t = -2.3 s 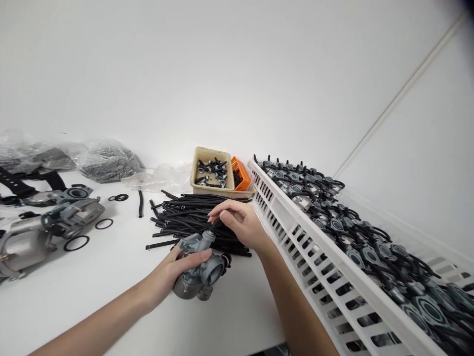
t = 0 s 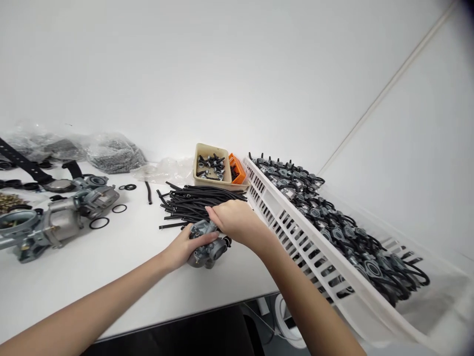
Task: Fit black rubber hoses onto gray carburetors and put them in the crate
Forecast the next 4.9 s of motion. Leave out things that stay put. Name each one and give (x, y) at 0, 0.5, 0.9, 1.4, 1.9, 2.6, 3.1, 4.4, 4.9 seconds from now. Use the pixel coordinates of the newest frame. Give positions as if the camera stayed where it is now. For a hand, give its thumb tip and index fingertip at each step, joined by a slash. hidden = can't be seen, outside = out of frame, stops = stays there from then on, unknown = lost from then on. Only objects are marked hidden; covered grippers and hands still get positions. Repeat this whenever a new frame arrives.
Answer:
gray carburetor: (207, 245) (207, 242) (206, 238) (206, 238) (206, 240) (207, 240) (197, 220) (198, 199) (210, 200)
metal cap with curved black rubber elbow: (218, 215) (218, 212) (213, 206) (217, 205) (216, 208) (217, 209) (191, 185) (190, 171) (211, 175)
long black rubber hose: hidden hidden hidden hidden hidden (225, 195) (262, 171) (233, 220) (240, 208)
left hand: (220, 233)/(218, 239) (218, 226)/(216, 236) (215, 221)/(214, 231) (214, 221)/(213, 230) (215, 224)/(213, 232) (215, 225)/(216, 232) (195, 202)/(201, 209) (182, 197)/(192, 187) (206, 208)/(189, 179)
right hand: (208, 210)/(217, 223) (238, 178)/(234, 185) (223, 181)/(211, 197) (211, 211)/(207, 211) (215, 216)/(208, 211) (218, 198)/(214, 195) (253, 175)/(252, 174) (208, 190)/(207, 178) (226, 179)/(212, 181)

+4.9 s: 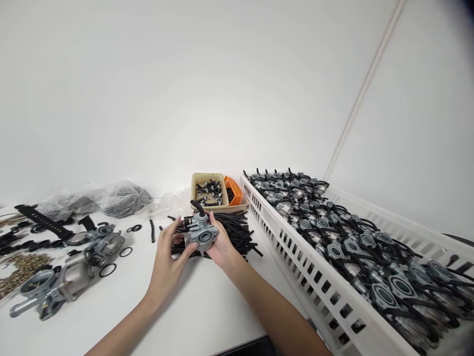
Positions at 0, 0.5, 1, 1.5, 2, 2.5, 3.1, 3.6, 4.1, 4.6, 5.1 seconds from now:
gray carburetor: (200, 232) (195, 250) (183, 240) (173, 238) (168, 241) (168, 239) (167, 236) (166, 236) (165, 237) stops
metal cap with curved black rubber elbow: (198, 208) (183, 239) (168, 217) (158, 216) (151, 215) (150, 213) (148, 212) (146, 213) (147, 215) stops
long black rubber hose: (231, 235) (224, 226) (234, 219) (236, 223) (231, 288) (244, 274) (236, 239) (237, 251) (235, 248) (228, 251) (230, 265)
left hand: (195, 241)/(178, 216) (207, 264)/(192, 228) (182, 236)/(187, 231) (160, 231)/(177, 232) (150, 230)/(176, 225) (146, 230)/(172, 223) (142, 230)/(170, 231) (143, 230)/(169, 231) (144, 231)/(170, 231) (144, 234)/(165, 230) (144, 234)/(163, 234)
right hand: (211, 209)/(201, 212) (204, 213)/(192, 217) (202, 217)/(203, 217) (189, 235)/(192, 236) (179, 259)/(184, 261) (184, 247)/(187, 250) (189, 234)/(194, 236) (187, 239)/(192, 242) (182, 241)/(194, 244) (180, 242)/(194, 244) (182, 238)/(196, 241)

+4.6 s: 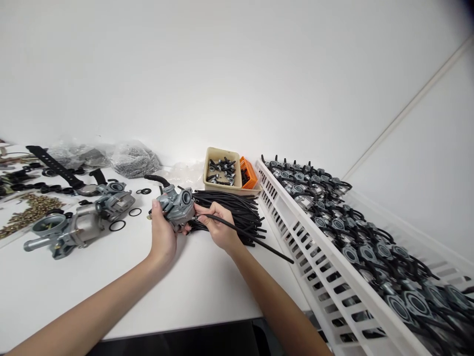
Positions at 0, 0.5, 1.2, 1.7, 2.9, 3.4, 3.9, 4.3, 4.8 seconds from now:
gray carburetor: (177, 207) (176, 207) (173, 203) hidden (176, 204) (181, 200) (190, 208) (200, 217) (202, 223)
metal cap with curved black rubber elbow: (161, 180) (159, 182) (159, 178) hidden (165, 182) (171, 179) (179, 179) (194, 184) (199, 187)
long black rubber hose: (246, 233) (245, 247) (244, 243) (250, 249) (224, 253) (230, 251) (230, 193) (222, 196) (212, 203)
left hand: (158, 198)/(179, 199) (158, 199)/(177, 202) (158, 200)/(169, 196) unknown
right hand: (197, 214)/(209, 219) (199, 211)/(210, 216) (201, 207)/(207, 214) (203, 206)/(209, 224) (199, 207)/(201, 223) (201, 204)/(206, 219) (221, 197)/(220, 198) (218, 203)/(216, 202) (216, 206)/(214, 196)

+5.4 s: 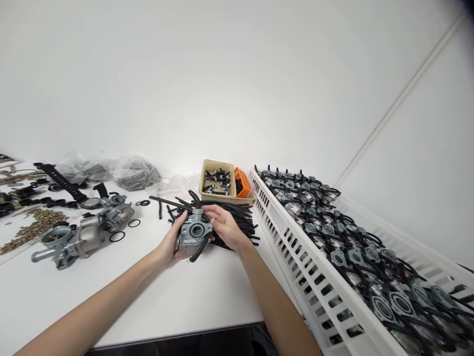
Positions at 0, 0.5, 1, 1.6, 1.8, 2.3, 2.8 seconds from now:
gray carburetor: (195, 233) (196, 237) (189, 216) (169, 209) (171, 209) (178, 211) (185, 214)
metal cap with curved black rubber elbow: (196, 200) (199, 204) (181, 190) (166, 189) (167, 191) (173, 191) (184, 191)
long black rubber hose: (184, 208) (172, 224) (185, 228) (181, 218) (181, 221) (186, 222) (193, 226)
left hand: (191, 213)/(205, 230) (194, 215)/(206, 232) (183, 207)/(184, 209) (168, 205)/(159, 197) (169, 206)/(163, 197) (174, 207)/(170, 198) (183, 208)/(179, 200)
right hand: (209, 219)/(200, 209) (211, 225)/(199, 206) (216, 203)/(212, 204) (195, 223)/(185, 220) (196, 225)/(183, 223) (185, 228)/(196, 206) (190, 223)/(202, 204)

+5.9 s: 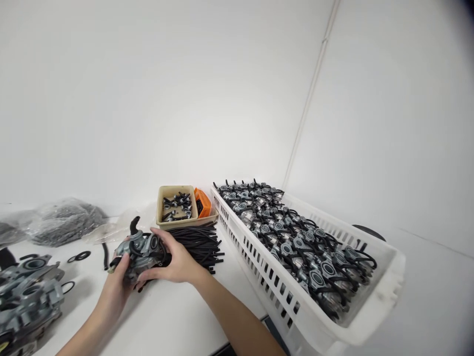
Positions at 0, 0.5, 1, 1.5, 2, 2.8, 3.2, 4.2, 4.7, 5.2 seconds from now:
gray carburetor: (142, 255) (245, 238) (322, 205) (262, 208) (257, 212) hidden hidden hidden hidden hidden
metal cap with curved black rubber elbow: (134, 225) (280, 210) (310, 180) hidden hidden hidden hidden hidden hidden hidden
gray carburetor: (30, 309) (30, 309) (30, 309) (30, 309) (30, 309) (30, 309) (30, 309) (175, 262) (161, 269) (172, 289)
left hand: (133, 251)/(142, 245) (151, 265)/(143, 235) (166, 282)/(170, 257) (165, 282)/(171, 262) (165, 281)/(172, 266) (165, 279)/(172, 271) unknown
right hand: (140, 280)/(152, 229) (232, 259)/(261, 224) (319, 210)/(324, 188) (255, 207)/(255, 202) (255, 222)/(256, 197) unknown

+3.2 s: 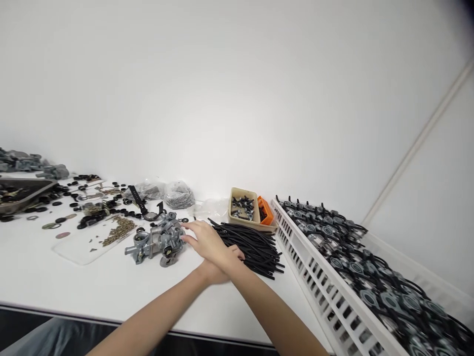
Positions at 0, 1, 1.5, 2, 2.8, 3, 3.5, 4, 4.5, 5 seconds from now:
gray carburetor: (170, 242) (250, 253) (235, 254) (243, 274) (239, 268) (235, 259) (230, 251) stops
metal cap with curved black rubber elbow: hidden hidden hidden (237, 212) (254, 215) (253, 223) (252, 230) (247, 233) stops
right hand: (180, 238)/(177, 229) (244, 237)/(258, 242) (252, 217)/(250, 217) (235, 216)/(234, 216) (258, 220)/(259, 214) (258, 226)/(255, 223) (253, 235)/(248, 228) (249, 239)/(242, 230) stops

